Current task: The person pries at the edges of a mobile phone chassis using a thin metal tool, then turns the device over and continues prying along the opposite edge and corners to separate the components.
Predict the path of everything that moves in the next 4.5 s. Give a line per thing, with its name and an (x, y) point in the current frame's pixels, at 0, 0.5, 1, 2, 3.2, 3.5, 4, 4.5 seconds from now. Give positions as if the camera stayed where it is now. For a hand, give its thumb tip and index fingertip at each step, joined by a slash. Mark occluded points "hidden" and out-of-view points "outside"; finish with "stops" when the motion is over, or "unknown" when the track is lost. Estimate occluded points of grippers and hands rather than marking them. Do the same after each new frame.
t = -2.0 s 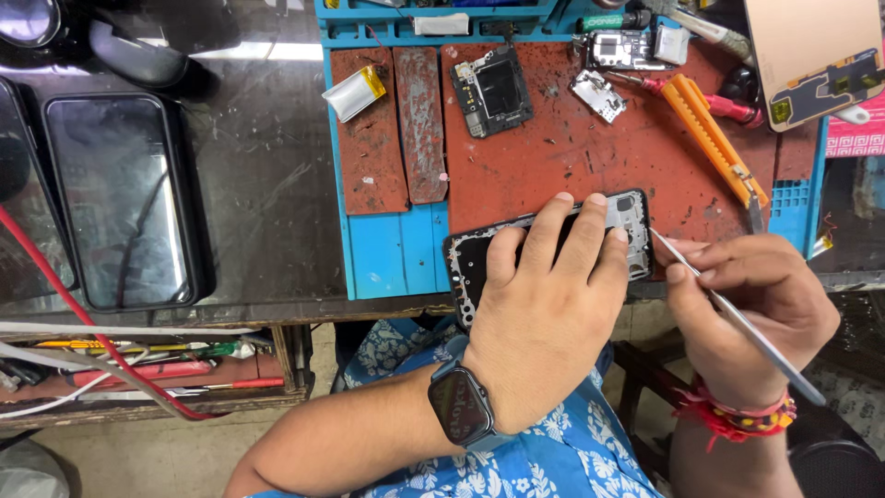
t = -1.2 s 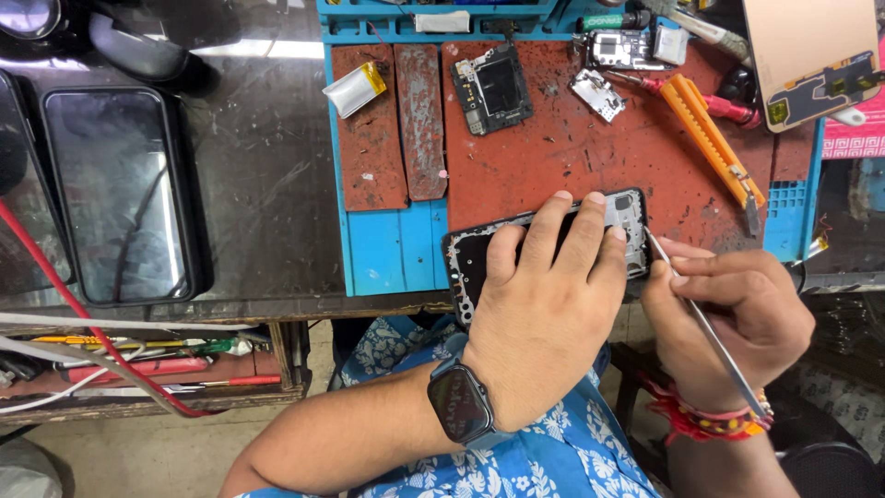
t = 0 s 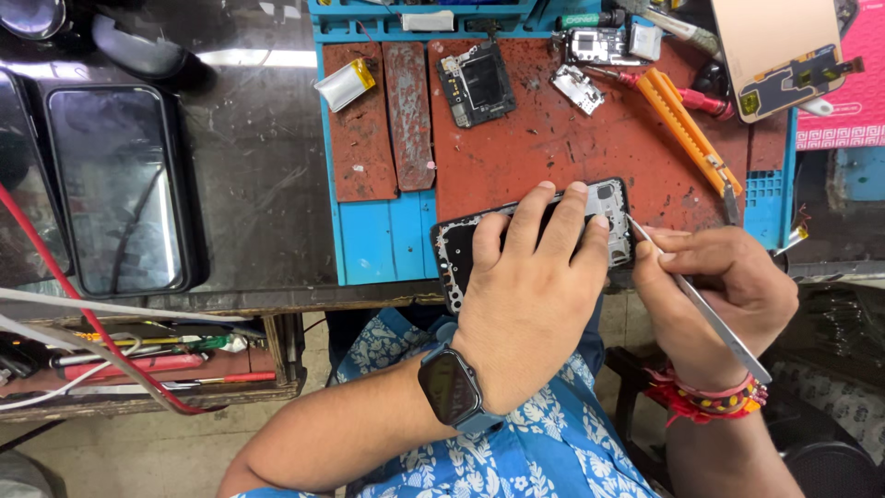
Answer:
thin metal tweezers: (700, 300) (696, 291) (692, 298) (707, 271) (756, 349) (727, 338) (718, 347) (700, 329)
left hand: (582, 271)/(597, 217) (580, 272)/(595, 215) (581, 269)/(594, 215) (587, 272)/(596, 219) (600, 279)/(596, 216) (593, 272)/(594, 213) (578, 268)/(594, 212) (581, 270)/(596, 213)
right hand: (646, 244)/(669, 262) (643, 234)/(666, 255) (640, 240)/(661, 263) (663, 215)/(694, 225) (750, 301)/(715, 317) (656, 280)/(686, 298) (652, 278)/(679, 307) (648, 263)/(672, 294)

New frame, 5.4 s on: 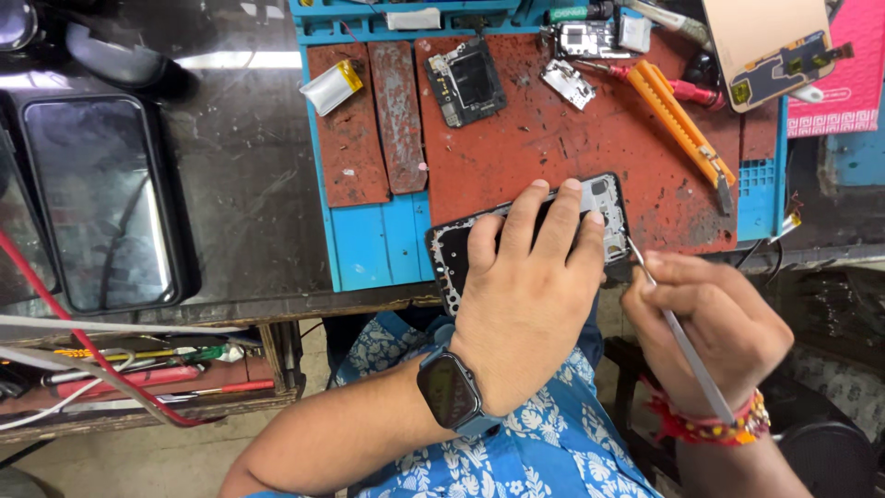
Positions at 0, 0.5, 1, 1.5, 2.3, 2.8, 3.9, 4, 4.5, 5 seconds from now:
black and silver phone chassis: (528, 243) (527, 242) (529, 241) (530, 244) (556, 247) (558, 255) (519, 290) (500, 280) (396, 214) (512, 240)
thin metal tweezers: (680, 332) (674, 321) (752, 340) (709, 284) (706, 325) (694, 326) (660, 264) (673, 264) (650, 246) (665, 260)
left hand: (580, 270)/(591, 213) (576, 269)/(589, 212) (579, 269)/(590, 212) (592, 271)/(591, 215) (535, 334)/(523, 235) (532, 328)/(525, 257) (521, 280)/(488, 276) (490, 270)/(473, 258) (390, 184)/(376, 176) (504, 258)/(496, 227)
right hand: (635, 271)/(655, 291) (631, 263)/(652, 279) (699, 260)/(702, 258) (672, 222)/(672, 216) (647, 272)/(668, 264) (643, 257)/(668, 253) (601, 197)/(583, 199) (632, 199)/(614, 187) (617, 237)/(637, 228) (620, 255)/(625, 242)

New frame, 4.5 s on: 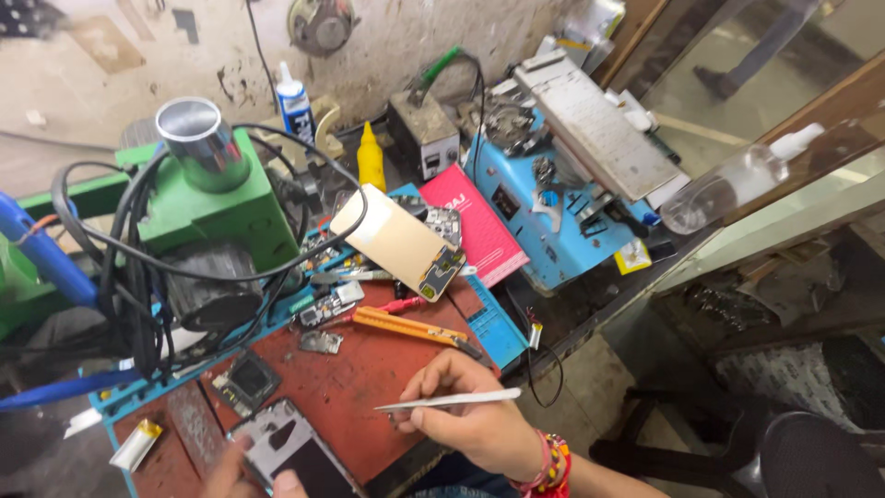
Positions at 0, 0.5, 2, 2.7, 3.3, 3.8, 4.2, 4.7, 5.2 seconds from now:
black and silver phone chassis: (301, 468) outside outside outside outside stops
thin metal tweezers: (448, 401) (467, 403) (478, 447) (445, 442) (419, 455) (412, 451) (398, 445) (389, 449) (384, 452)
left hand: (281, 449)/(267, 449) outside/(298, 496) outside stops
right hand: (417, 415)/(431, 394) (438, 419)/(435, 405) (436, 450)/(449, 444) (405, 448)/(416, 441) (381, 459)/(388, 453) (371, 457)/(378, 450) (356, 455)/(367, 446) (351, 459)/(360, 452) (345, 461)/(351, 455)

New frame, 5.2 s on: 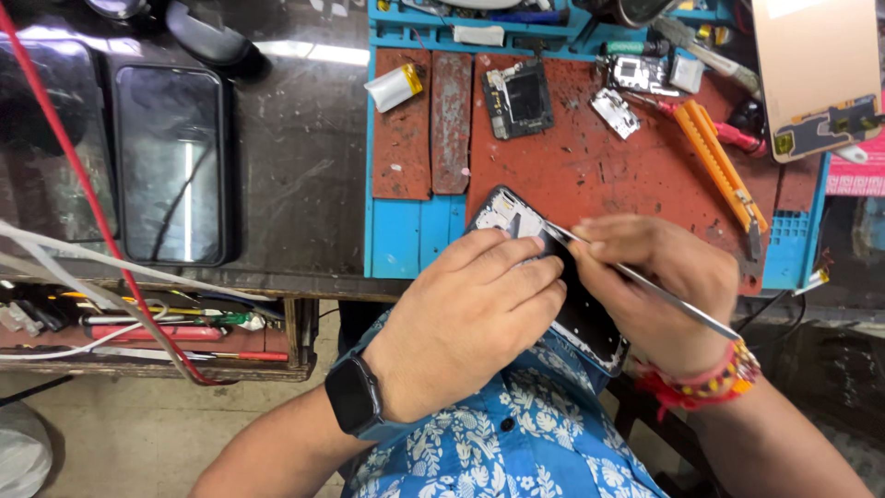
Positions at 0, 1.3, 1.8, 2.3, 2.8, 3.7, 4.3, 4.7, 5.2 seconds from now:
thin metal tweezers: (642, 281) (654, 290) (638, 285) (613, 250) (587, 236) (662, 246) (612, 276) stops
right hand: (578, 251)/(601, 253) (587, 263)/(602, 262) (579, 257)/(597, 256) (561, 243)/(566, 221) (561, 231)/(577, 233) (659, 195)/(626, 214) (563, 256)/(592, 270) (562, 252)/(582, 257) (560, 258)/(590, 262)

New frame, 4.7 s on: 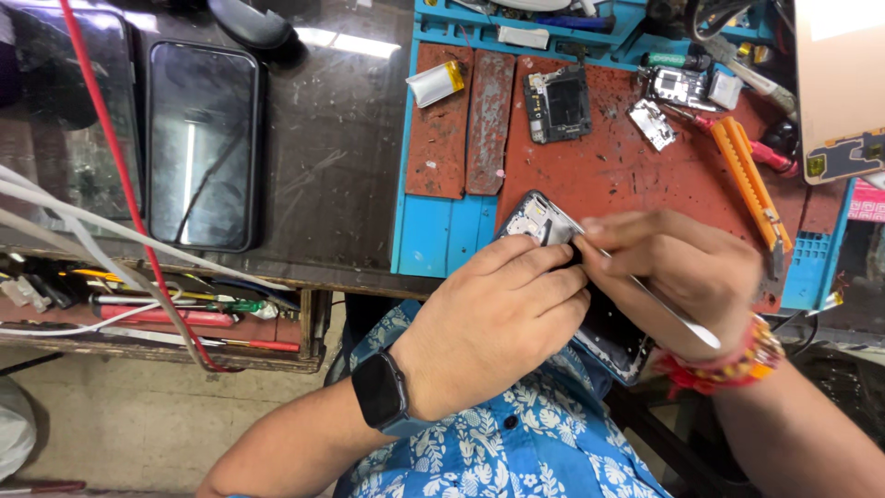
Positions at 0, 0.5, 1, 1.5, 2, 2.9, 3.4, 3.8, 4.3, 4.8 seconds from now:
thin metal tweezers: (640, 281) (642, 281) (656, 286) (647, 278) (680, 262) (819, 310) (772, 367) (751, 363) (732, 351) (733, 359)
right hand: (592, 260)/(615, 266) (590, 265)/(622, 272) (599, 255)/(630, 270) (595, 261)/(613, 266) (635, 194)/(631, 178) (859, 297)/(777, 308) (700, 328)/(726, 341) (678, 323)/(706, 342) (667, 316)/(695, 332) (665, 316)/(690, 325)

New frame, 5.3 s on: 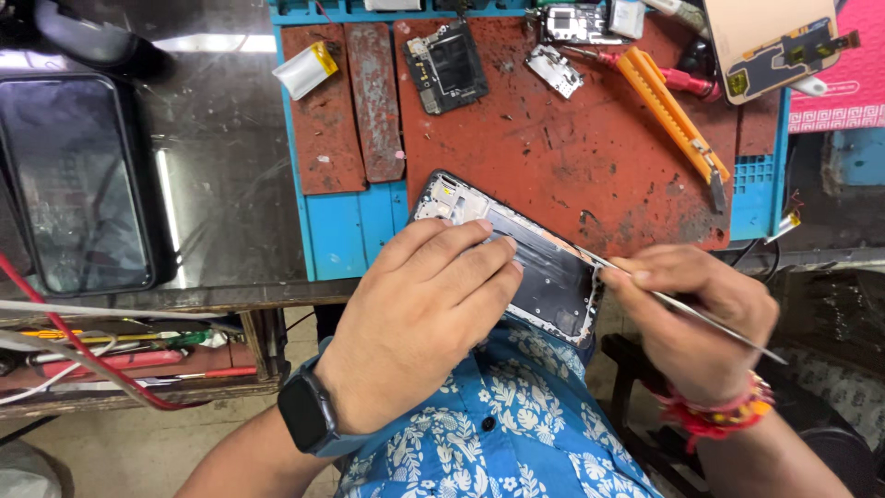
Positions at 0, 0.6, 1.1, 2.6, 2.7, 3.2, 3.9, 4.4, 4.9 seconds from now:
thin metal tweezers: (679, 304) (686, 286) (687, 324) (649, 270) (645, 265) (675, 234) (704, 301) (669, 304) (678, 316)
right hand: (615, 275)/(637, 280) (618, 266)/(643, 270) (613, 282)/(649, 297) (590, 277)/(592, 240) (586, 267)/(582, 242) (628, 214)/(640, 205) (632, 276)/(671, 292) (609, 279)/(639, 285) (617, 289)/(649, 294)

